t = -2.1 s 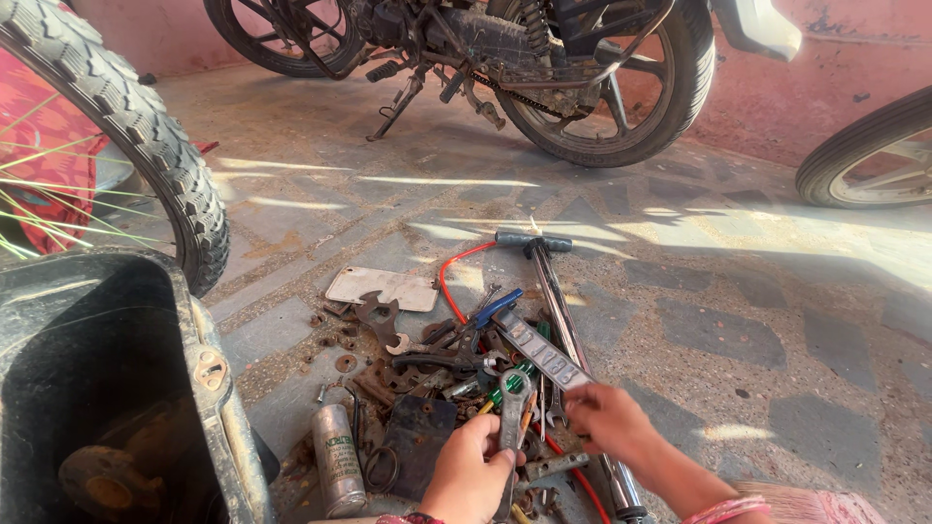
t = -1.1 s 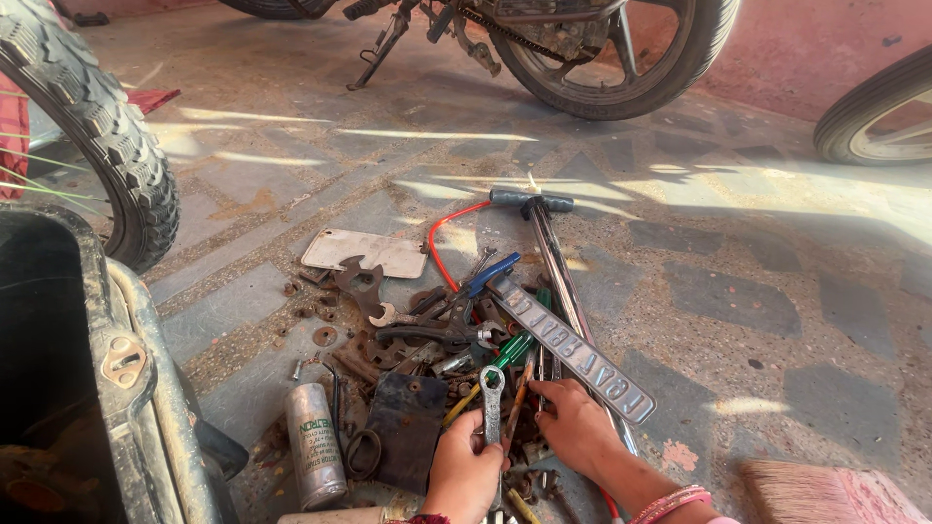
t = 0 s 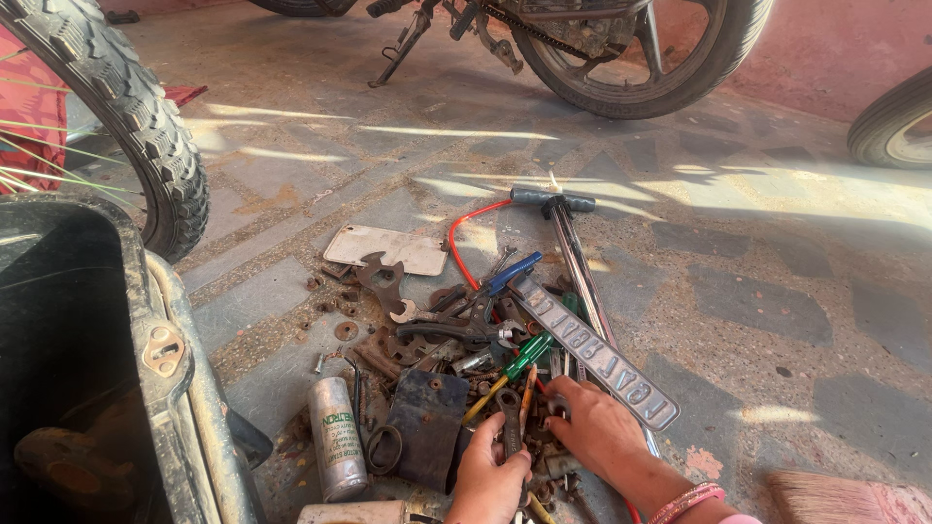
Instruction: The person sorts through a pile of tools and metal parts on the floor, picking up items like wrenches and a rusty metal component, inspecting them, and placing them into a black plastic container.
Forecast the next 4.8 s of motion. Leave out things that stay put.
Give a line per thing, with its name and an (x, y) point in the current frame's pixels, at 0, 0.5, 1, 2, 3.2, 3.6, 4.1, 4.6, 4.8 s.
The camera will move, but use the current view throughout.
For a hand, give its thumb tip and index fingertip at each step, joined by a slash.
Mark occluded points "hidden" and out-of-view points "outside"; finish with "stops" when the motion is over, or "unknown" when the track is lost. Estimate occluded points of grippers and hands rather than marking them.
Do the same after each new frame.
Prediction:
narrow metal license plate: (597, 352) (597, 352) (597, 352) (597, 352) (603, 331) (605, 343) stops
flat dark ring spanner: (511, 434) (510, 443) (533, 475) (545, 472) (535, 452) (539, 458) (545, 471) hidden hidden
silver open-end wrench: hidden (572, 409) (557, 431) (519, 413) (495, 385) (496, 391) (504, 422) (500, 412) (501, 411)
second silver open-end wrench: hidden hidden hidden hidden hidden (571, 358) (577, 378) (534, 402) (516, 421)
left hand: (527, 457)/(498, 420) (518, 462)/(496, 423) (527, 459)/(508, 437) (522, 417)/(520, 394) (503, 387)/(484, 362) (503, 396)/(484, 372) (520, 422)/(502, 399) (517, 415)/(511, 404) (525, 420)/(524, 412)
right hand: (552, 425)/(554, 393) (581, 430)/(580, 424) (573, 457)/(569, 446) (595, 414)/(588, 399) (584, 379)/(590, 367) (577, 395)/(595, 376) (592, 396)/(599, 388) (547, 405)/(530, 431) (529, 431)/(521, 447)

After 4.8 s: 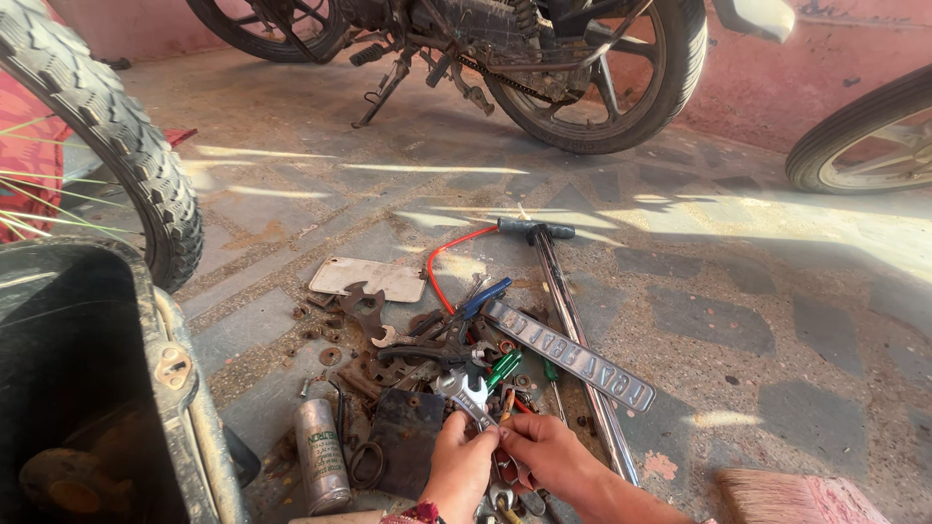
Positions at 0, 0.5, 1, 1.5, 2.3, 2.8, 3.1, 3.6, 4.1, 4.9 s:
silver open-end wrench: (475, 418) (478, 421) (494, 414) (464, 407) (446, 402) (437, 399) (445, 411) (409, 387) (260, 387) (71, 436)
second silver open-end wrench: (486, 425) (462, 431) (467, 419) (493, 416) (463, 407) (441, 406) (447, 416) (411, 394) (264, 395) (76, 441)
left hand: (496, 425)/(495, 418) (476, 434)/(474, 414) (480, 427)/(482, 408) (462, 391)/(482, 405) (435, 364)/(442, 357) (435, 383)/(430, 353) (440, 401)/(443, 380) (402, 351)/(401, 359) (212, 369)/(231, 348) (9, 485)/(58, 431)
right hand: (498, 433)/(492, 448) (492, 450)/(493, 440) (492, 436)/(494, 443) (493, 411)/(481, 417) (466, 419)/(451, 393) (434, 421)/(432, 401) (438, 428)/(438, 421) (417, 418)/(406, 417) (268, 422)/(266, 423) (85, 458)/(81, 420)

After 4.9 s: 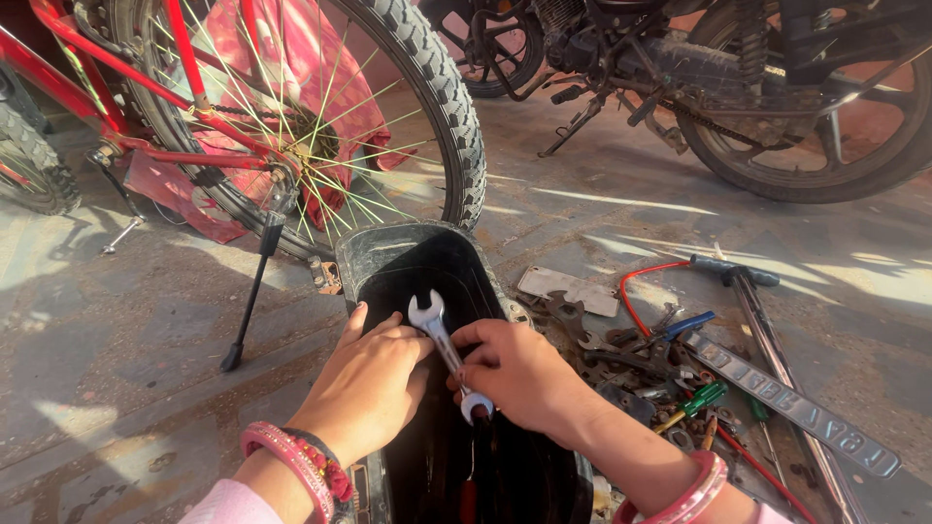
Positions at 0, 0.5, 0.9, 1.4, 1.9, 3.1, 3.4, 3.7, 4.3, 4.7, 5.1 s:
small shiny open-end wrench: hidden hidden hidden hidden hidden hidden hidden outside outside (721, 462) (727, 378)
left hand: (414, 382)/(430, 354) (420, 389)/(430, 378) (418, 398)/(406, 397) (420, 387)/(432, 353) (544, 358)/(512, 302) outside/(642, 505) outside/(638, 512) outside/(630, 519) outside/(642, 502) (722, 522)/outside (726, 404)/(742, 442)
right hand: (465, 375)/(452, 350) (490, 424)/(488, 416) (498, 448)/(491, 441) (461, 413)/(451, 397) (548, 340)/(534, 309) outside outside outside (690, 502)/(679, 477) (738, 422)/(725, 414) (742, 361)/(716, 353)

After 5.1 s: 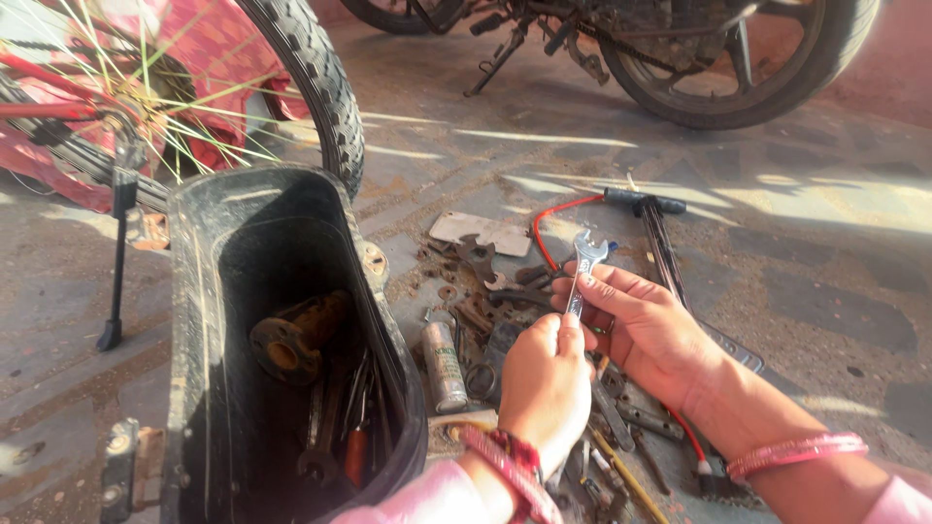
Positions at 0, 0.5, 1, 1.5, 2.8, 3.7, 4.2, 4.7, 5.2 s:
flat dark ring spanner: (609, 412) (609, 412) (609, 412) (609, 412) (609, 412) (609, 412) (613, 385) (610, 375) (591, 378)
small shiny open-end wrench: (577, 295) (352, 232) (303, 284) (331, 323) hidden hidden hidden hidden hidden
left hand: (571, 318)/(586, 352) (369, 282)/(345, 233) (333, 318)/(294, 293) (330, 336)/(337, 328) (510, 320)/(478, 239) (534, 424)/(529, 360) (529, 454)/(534, 400) (525, 434)/(534, 385) (527, 426)/(527, 388)
right hand: (591, 279)/(572, 274) (479, 273)/(455, 263) (376, 278)/(364, 255) (352, 256)/(354, 305) (540, 237)/(513, 251) (619, 425)/(619, 385) (642, 429)/(637, 383) (642, 389)/(637, 383) (613, 417)/(608, 359)

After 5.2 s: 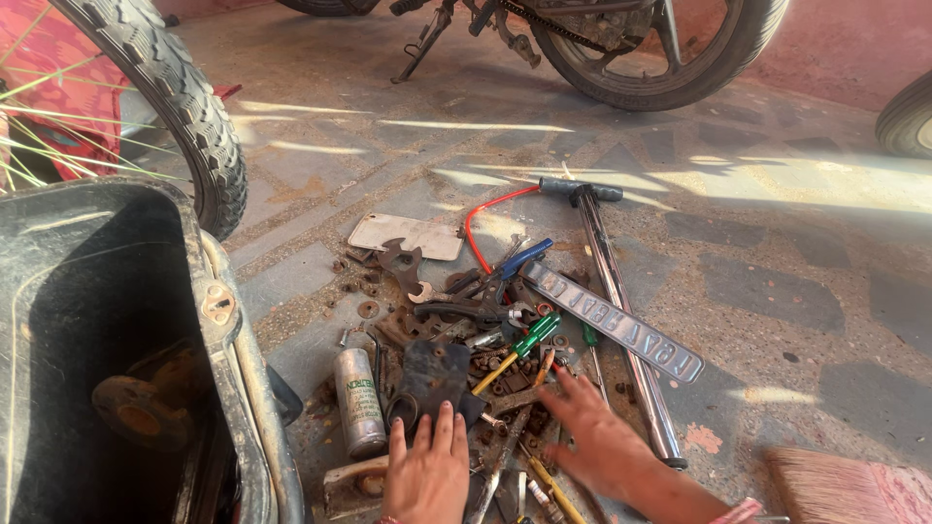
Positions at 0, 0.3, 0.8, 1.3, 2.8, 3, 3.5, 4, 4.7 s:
flat dark ring spanner: (521, 399) (523, 423) (523, 441) (538, 420) (550, 405) (578, 399) (563, 399) (550, 377) (462, 302)
thin paintbrush with orange tip: (515, 429) (515, 429) (515, 429) (515, 429) (538, 398) (562, 397) (550, 395) (558, 389) hidden
left hand: (451, 462)/(452, 415) (454, 470)/(454, 435) (482, 515)/(477, 478) outside/(474, 500) (545, 491)/(541, 465) (510, 482)/(495, 459) (473, 472)/(459, 458) (498, 453)/(449, 388) (457, 305)/(474, 302)
right hand: (546, 444)/(539, 375) (531, 457)/(532, 415) (527, 467)/(529, 408) (560, 438)/(549, 432) (533, 427)/(537, 415) (563, 428)/(567, 419) (564, 425)/(564, 409) (556, 398)/(552, 388) (484, 328)/(455, 315)

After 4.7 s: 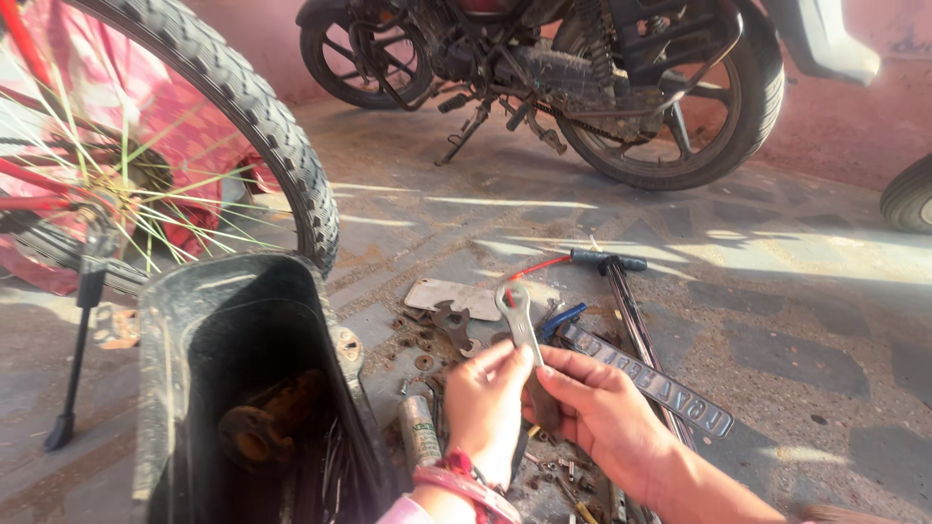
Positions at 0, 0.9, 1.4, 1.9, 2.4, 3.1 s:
left hand: (526, 351)/(537, 350) (323, 410)/(331, 409) (343, 370)/(316, 356) (472, 388)/(443, 307) (558, 396)/(536, 313) (578, 330)/(575, 303)
right hand: (549, 370)/(523, 360) (379, 358)/(369, 342) (479, 359)/(467, 346) (530, 389)/(512, 348) (599, 390)/(588, 333) (636, 358)/(625, 290)

